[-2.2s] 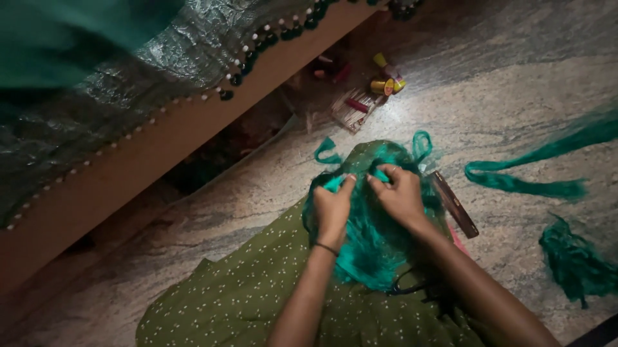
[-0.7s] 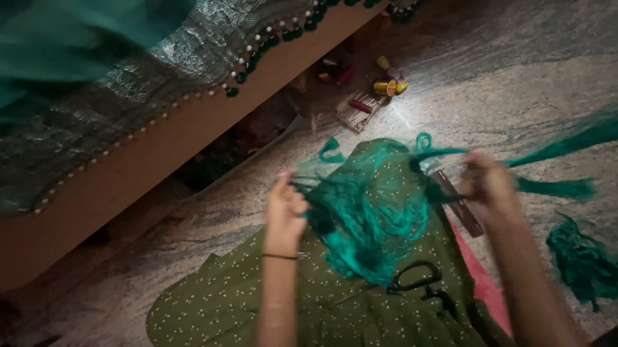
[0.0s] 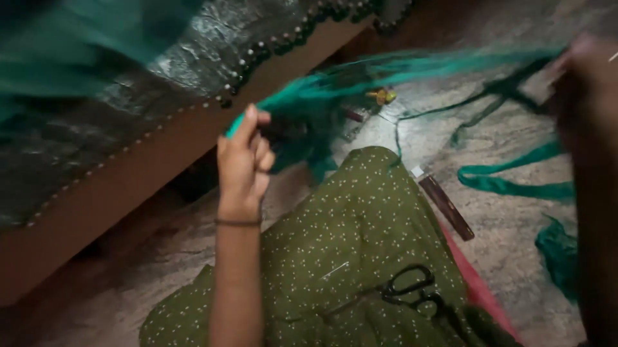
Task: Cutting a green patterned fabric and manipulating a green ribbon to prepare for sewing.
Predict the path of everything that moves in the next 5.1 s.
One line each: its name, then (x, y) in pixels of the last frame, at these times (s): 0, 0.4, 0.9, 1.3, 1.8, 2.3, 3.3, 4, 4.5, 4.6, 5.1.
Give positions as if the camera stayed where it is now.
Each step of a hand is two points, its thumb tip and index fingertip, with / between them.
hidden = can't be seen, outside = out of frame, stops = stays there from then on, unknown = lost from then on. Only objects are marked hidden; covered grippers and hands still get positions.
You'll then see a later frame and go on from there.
bundle of teal silk thread: (323, 101) (358, 179) (367, 196) (368, 205) (370, 204) (359, 210) (364, 206) (360, 214) (369, 219) (374, 208) (376, 202)
brown comb: (445, 206) (445, 206) (445, 206) (445, 206) (457, 191) (414, 209) (421, 188) (411, 196) (435, 205) (450, 191) (501, 182)
left hand: (254, 113)/(267, 126) (353, 230)/(361, 232) (377, 237)/(388, 242) (377, 256)/(379, 264) (366, 253)/(369, 268) (353, 250)/(352, 272) (347, 245)/(347, 266) (361, 240)/(356, 260) (356, 249)/(352, 269) (367, 242)/(364, 262) (364, 221)/(358, 238)

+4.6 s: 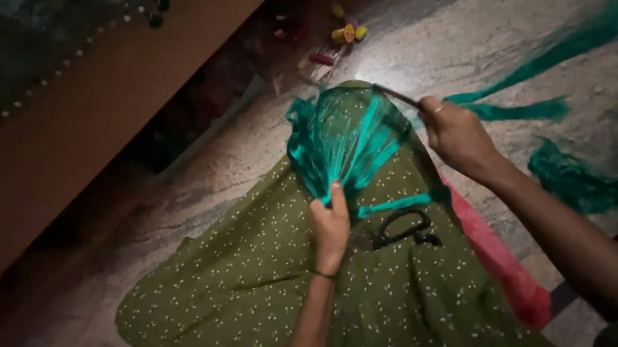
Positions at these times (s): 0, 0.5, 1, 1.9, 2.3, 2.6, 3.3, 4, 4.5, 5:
bundle of teal silk thread: (340, 152) (340, 144) (323, 160) (321, 157) (322, 168) (323, 166) (327, 164) (320, 167) stops
brown comb: (403, 98) (457, 84) (350, 90) (364, 68) (357, 98) (330, 117) (386, 106) (336, 147) (340, 152) (350, 131)
left hand: (337, 187)/(338, 210) (329, 165)/(327, 186) (310, 231)/(311, 253) (292, 234)/(295, 249) (294, 240)/(292, 261) (294, 242)/(291, 266) (297, 241)/(295, 264) stops
right hand: (425, 128)/(422, 116) (453, 102)/(453, 95) (367, 106)/(358, 92) (387, 97)/(361, 77) (387, 102)/(370, 66) (377, 118)/(353, 105) (389, 129)/(362, 98) (367, 164)/(356, 153) (376, 154)/(354, 142) (365, 135)/(357, 132)

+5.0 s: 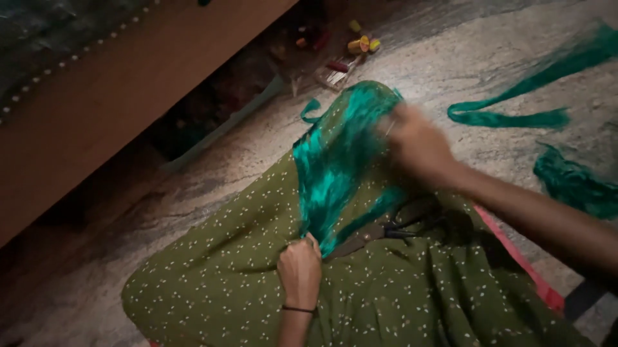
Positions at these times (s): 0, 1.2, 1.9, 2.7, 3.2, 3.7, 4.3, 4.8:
brown comb: (379, 125) (347, 154) (372, 118) (366, 122) (368, 136) (370, 134) (393, 82) (394, 78)
left hand: (310, 234)/(308, 253) (313, 229)/(311, 248) (314, 229)/(312, 249) (314, 230)/(312, 249) (318, 234)/(314, 245) (319, 234)/(316, 246) stops
right hand: (389, 133)/(380, 131) (384, 165)/(369, 149) (394, 133)/(386, 120) (391, 134)/(384, 126) (401, 136)/(387, 127) (393, 149)/(370, 127) (395, 108)/(395, 96) (398, 102)/(402, 95)

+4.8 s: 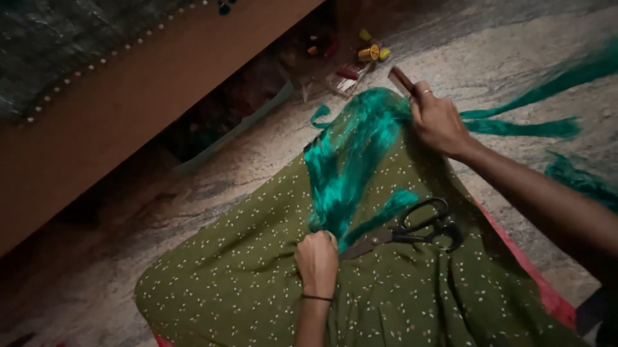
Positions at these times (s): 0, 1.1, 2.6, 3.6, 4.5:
bundle of teal silk thread: (348, 169) (344, 176) (343, 185) (345, 190) (348, 189)
brown comb: (406, 85) (392, 111) (385, 135) (386, 127) (407, 107)
left hand: (329, 233)/(327, 243) (322, 247)/(317, 257) (318, 260)/(318, 268) (321, 262)/(316, 268) (322, 265)/(318, 272)
right hand: (408, 108)/(412, 101) (401, 120)/(407, 112) (404, 124)/(384, 102) (402, 141)/(372, 132) (421, 130)/(390, 111)

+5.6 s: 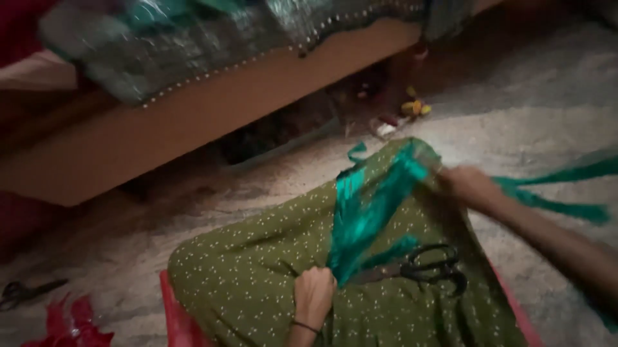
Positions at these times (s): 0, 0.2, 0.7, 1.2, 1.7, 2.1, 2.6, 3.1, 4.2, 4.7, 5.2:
bundle of teal silk thread: (365, 214) (369, 216) (367, 221) (366, 220) (365, 217) (367, 216) (365, 217) (361, 219) (356, 223) (352, 224) (352, 226)
brown comb: (432, 171) (449, 148) (418, 186) (435, 159) (436, 172) (435, 162) (427, 172) (440, 150) (442, 165) (426, 174) (433, 173)
left hand: (329, 276)/(326, 284) (330, 277)/(326, 284) (329, 279)/(326, 287) (329, 280)/(326, 287) (328, 275)/(325, 283) (329, 277)/(325, 284) (328, 279)/(323, 285) (321, 282)/(317, 289) (315, 282)/(310, 288) (312, 284)/(306, 291) (307, 287)/(298, 290)
right hand: (444, 178)/(431, 154) (445, 171)/(433, 145) (443, 191)/(410, 170) (433, 170)/(433, 143) (437, 176)/(437, 168) (443, 178)/(441, 165) (446, 173)/(444, 165) (447, 162)/(449, 165) (447, 171)/(450, 165) (433, 177)/(435, 173) (450, 172)/(452, 170)

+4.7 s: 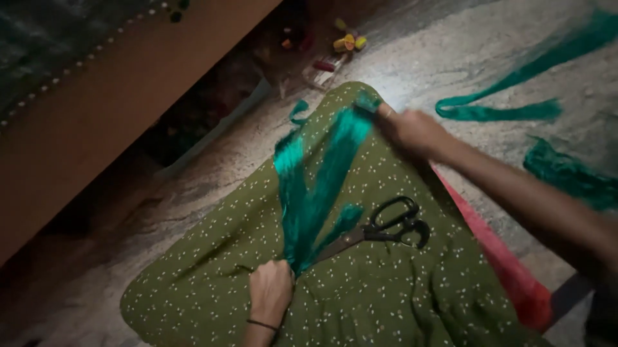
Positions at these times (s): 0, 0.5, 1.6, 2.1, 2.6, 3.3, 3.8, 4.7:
brown comb: (375, 115) (383, 112) (401, 105) (422, 82) (370, 106) (377, 110) (380, 109) (362, 127)
left hand: (286, 270)/(283, 278) (282, 274)/(275, 280) (266, 273)/(264, 282) (264, 274)/(263, 284) (262, 275)/(262, 283) (262, 271)/(262, 278) (258, 271)/(258, 279) (260, 266)/(263, 275)
right hand: (383, 117)/(385, 111) (401, 105)/(403, 102) (409, 119)/(397, 85) (417, 116)/(408, 81) (374, 121)/(359, 88) (391, 100)/(388, 92) (385, 104)/(386, 99) (378, 122)/(375, 113)

